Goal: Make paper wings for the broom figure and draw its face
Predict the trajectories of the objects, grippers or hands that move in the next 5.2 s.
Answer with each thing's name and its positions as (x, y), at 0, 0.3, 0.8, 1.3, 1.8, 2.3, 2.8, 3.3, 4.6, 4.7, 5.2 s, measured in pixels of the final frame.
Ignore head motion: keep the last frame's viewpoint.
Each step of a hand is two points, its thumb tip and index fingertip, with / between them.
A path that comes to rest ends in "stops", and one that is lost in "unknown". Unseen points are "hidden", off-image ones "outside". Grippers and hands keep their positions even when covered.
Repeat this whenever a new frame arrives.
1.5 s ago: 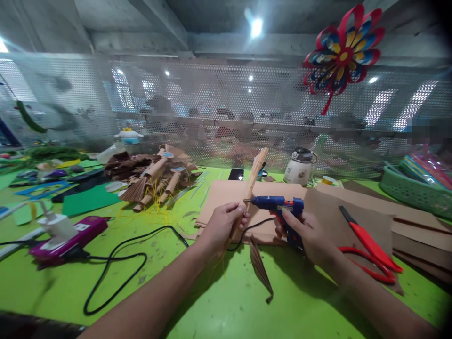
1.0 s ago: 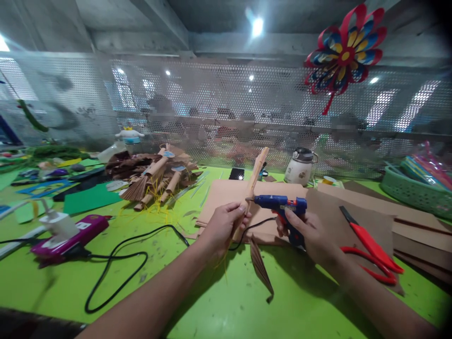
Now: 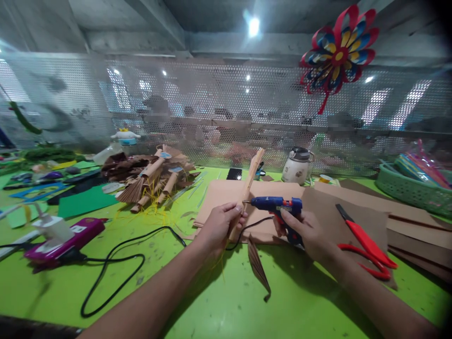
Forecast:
blue hot glue gun: (280, 205) (288, 196) (264, 211) (255, 218) (263, 213) stops
tan paper broom figure: (246, 191) (237, 190) (232, 186) (234, 189) (237, 190) (244, 195) (255, 202) (255, 202) (257, 200) stops
brown pleated paper wing: (258, 267) (258, 267) (258, 267) (258, 267) (254, 259) (279, 191) (271, 187) (273, 186) (250, 188) (245, 188) (238, 186)
left hand: (247, 208)/(248, 213) (238, 204)/(241, 208) (234, 200)/(236, 203) (237, 202)/(238, 205) (238, 204)/(240, 206) (247, 209)/(247, 211) (257, 218)/(257, 219) (254, 211)/(258, 220) (252, 210)/(253, 222) (251, 209)/(254, 220) (251, 213)/(255, 218)
right hand: (282, 212)/(278, 226) (287, 203)/(282, 214) (265, 221)/(267, 214) (263, 228)/(267, 225) (263, 269)/(271, 277) (266, 213)/(267, 214) (261, 202)/(261, 199) (261, 204)/(259, 202) (265, 212)/(264, 215) (267, 213)/(265, 217) (265, 218)/(264, 223)

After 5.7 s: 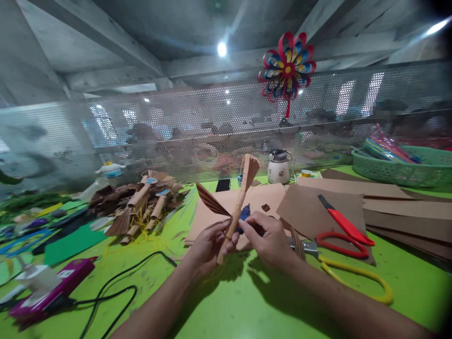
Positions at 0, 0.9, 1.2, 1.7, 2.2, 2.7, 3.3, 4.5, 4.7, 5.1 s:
brown pleated paper wing: (212, 202) (216, 204) (218, 205) (220, 206) (219, 206) (222, 205) (215, 203) (221, 200) (221, 200) (217, 199)
left hand: (230, 224)/(236, 229) (234, 225)/(240, 237) (235, 225)/(241, 236) (235, 224)/(242, 235) (235, 223)/(242, 235) (236, 221)/(240, 237) (234, 223)/(239, 228) stops
right hand: (243, 225)/(243, 233) (240, 226)/(248, 241) (239, 226)/(244, 242) (238, 226)/(242, 244) (237, 225)/(242, 243) (237, 227)/(239, 243) (241, 223)/(243, 237) (245, 222)/(244, 227) stops

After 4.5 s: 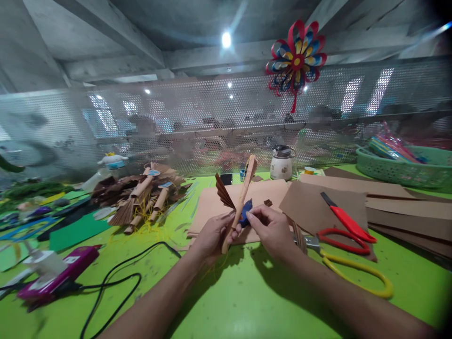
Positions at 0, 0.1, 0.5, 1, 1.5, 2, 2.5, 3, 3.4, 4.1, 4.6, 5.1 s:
tan paper broom figure: (240, 204) (239, 204) (238, 204) (242, 204) (251, 204) (244, 198) (230, 197) (228, 194) (227, 195) (224, 190) (219, 189) (222, 192)
brown pleated paper wing: (225, 193) (224, 193) (221, 191) (220, 192) (230, 192) (228, 187) (218, 188) (213, 186) (211, 186) (207, 184) (201, 184) (207, 187)
brown pleated paper wing: (299, 237) (299, 237) (299, 237) (299, 237) (299, 237) (299, 237) (299, 237) (299, 237) (298, 252) (243, 250) (255, 265) (253, 264)
left hand: (237, 215)/(243, 220) (236, 215)/(242, 220) (233, 213)/(243, 219) (243, 222)/(249, 224) (250, 223)/(254, 231) (244, 216)/(245, 226) (233, 207)/(236, 212) (233, 207)/(234, 211) (232, 207)/(233, 212) (227, 205)/(229, 210) (222, 202)/(224, 207) (226, 205)/(228, 213)
right hand: (249, 214)/(247, 220) (248, 216)/(247, 221) (247, 213)/(247, 220) (249, 208)/(244, 217) (250, 207)/(249, 210) (255, 198)/(252, 208) (257, 199)/(257, 197) (305, 238)/(320, 248) (294, 241)/(296, 239) (240, 239)/(245, 248) (258, 248)/(272, 255) (256, 222)/(258, 220)

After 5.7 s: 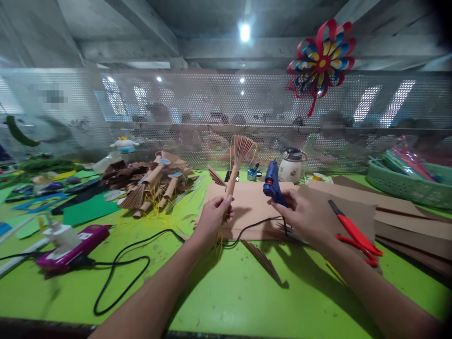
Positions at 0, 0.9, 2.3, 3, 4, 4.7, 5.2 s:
blue hot glue gun: (273, 184) (293, 174) (274, 191) stops
brown pleated paper wing: (216, 177) (217, 180) (230, 179) stops
right hand: (272, 203)/(273, 199) (284, 196)/(274, 190) (276, 203)/(272, 208) (276, 203)/(275, 210) (275, 204)/(280, 216) stops

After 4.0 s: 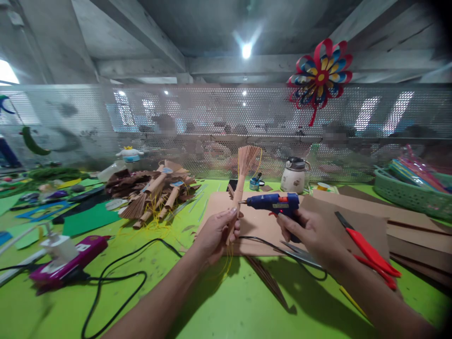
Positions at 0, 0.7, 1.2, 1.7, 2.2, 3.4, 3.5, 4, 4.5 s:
right hand: (280, 217)/(285, 230) (279, 217)/(283, 229) (280, 217)/(284, 229) (280, 216)/(276, 222) (279, 214)/(283, 228) (276, 218)/(272, 222) (277, 217)/(273, 221) (278, 217)/(281, 227) (276, 219)/(272, 221)

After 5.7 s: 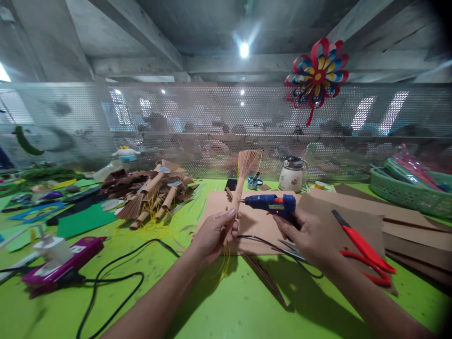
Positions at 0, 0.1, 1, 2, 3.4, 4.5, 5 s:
blue hot glue gun: (274, 204) (274, 204) (273, 203) (257, 211) stops
tan paper broom figure: (238, 194) (238, 194) (238, 196) (229, 196) (250, 197) stops
brown pleated paper wing: (229, 195) (229, 194) (232, 198) (217, 196) (228, 187) stops
brown pleated paper wing: (266, 279) (266, 279) (266, 279) (266, 279) (281, 200) (282, 204) (282, 205)
left hand: (236, 212)/(241, 219) (236, 212)/(241, 219) (235, 213)/(241, 219) (230, 209)/(236, 212) (248, 217)/(247, 226) stops
right hand: (276, 218)/(273, 216) (276, 217)/(275, 221) (276, 216)/(278, 224) (264, 219)/(266, 213) (265, 198)/(262, 206) (264, 208)/(265, 210) (264, 209)/(266, 210)

